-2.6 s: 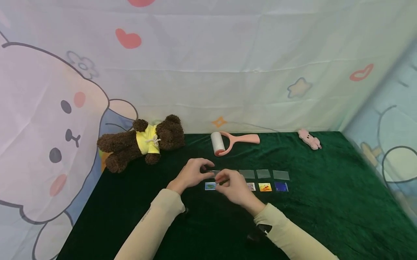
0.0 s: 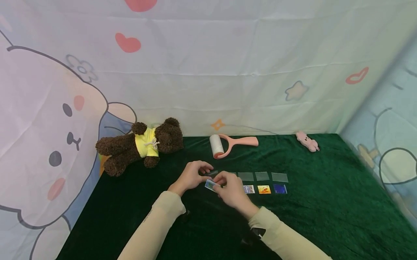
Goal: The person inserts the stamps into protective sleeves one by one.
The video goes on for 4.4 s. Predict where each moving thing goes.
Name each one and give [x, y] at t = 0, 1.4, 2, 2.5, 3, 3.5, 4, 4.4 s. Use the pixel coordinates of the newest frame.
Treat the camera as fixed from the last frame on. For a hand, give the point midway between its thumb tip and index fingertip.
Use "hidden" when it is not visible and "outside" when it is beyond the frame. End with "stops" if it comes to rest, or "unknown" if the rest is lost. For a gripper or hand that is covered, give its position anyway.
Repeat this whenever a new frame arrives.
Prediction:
blue-green picture stamp: [211, 185] [223, 174] [227, 169] [226, 167] [224, 169] [224, 171] stops
right hand: [212, 181] [224, 169] [227, 163] [225, 162] [224, 163] stops

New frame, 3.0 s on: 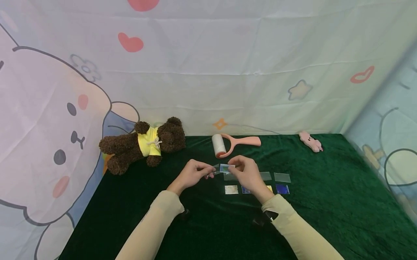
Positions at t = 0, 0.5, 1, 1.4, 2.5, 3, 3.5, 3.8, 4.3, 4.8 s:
blue-green picture stamp: [226, 168] [226, 170] [225, 171] [225, 171] [221, 170] [220, 170] [218, 170] [219, 170] [219, 173] [220, 174]

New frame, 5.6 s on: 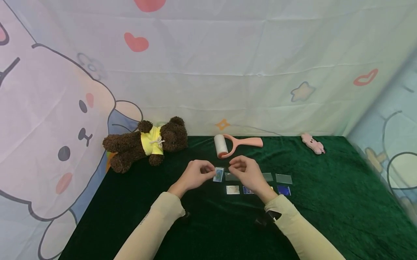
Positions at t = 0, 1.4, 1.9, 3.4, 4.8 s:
blue-green picture stamp: [218, 175] [215, 181] stops
clear plastic stamp sleeve: [218, 175] [215, 181] stops
left hand: [214, 169] [210, 176] [211, 174] [225, 168] [228, 168]
right hand: [227, 164] [229, 169] [230, 171] [229, 180] [229, 183]

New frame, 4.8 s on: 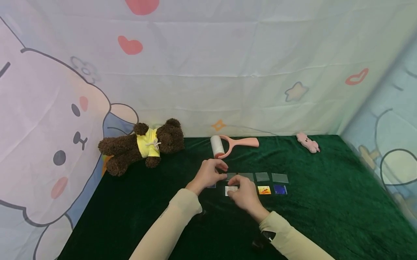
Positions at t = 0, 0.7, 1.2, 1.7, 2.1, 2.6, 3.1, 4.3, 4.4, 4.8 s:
white stamp: [230, 191] [231, 188] [232, 187] [234, 184] [234, 181] [233, 176] [233, 172] [234, 164] stops
clear plastic stamp sleeve: [230, 176] [229, 174] [227, 172] [224, 169] [224, 165] [223, 165] [223, 166] [223, 171] stops
left hand: [225, 169] [225, 171] [224, 169] [221, 165] [220, 164] [218, 163] [219, 165] [219, 169] stops
right hand: [226, 184] [227, 180] [229, 179] [230, 175] [230, 171] [231, 169] [231, 168] [234, 161] stops

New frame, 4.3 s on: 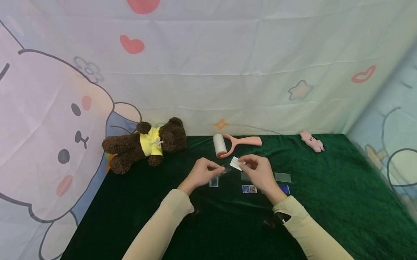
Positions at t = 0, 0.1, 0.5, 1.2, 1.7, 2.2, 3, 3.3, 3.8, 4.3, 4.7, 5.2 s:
white stamp: [236, 163] [236, 163] [235, 163] [233, 167] [233, 170] [233, 170] [231, 171] stops

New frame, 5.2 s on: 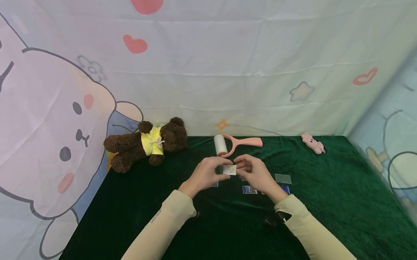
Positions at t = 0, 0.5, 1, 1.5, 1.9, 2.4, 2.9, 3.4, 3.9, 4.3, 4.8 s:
white stamp: [229, 170] [229, 170] [228, 171] [230, 175] [231, 175] [227, 173] [227, 177] [228, 181] stops
clear plastic stamp sleeve: [227, 170] [228, 170] [227, 171] [229, 175] [230, 175] [227, 173] [227, 177] [228, 181] stops
right hand: [232, 164] [232, 164] [231, 165] [231, 165] [234, 162] [235, 163] [236, 163] [236, 163] [236, 164] [238, 164] [244, 170]

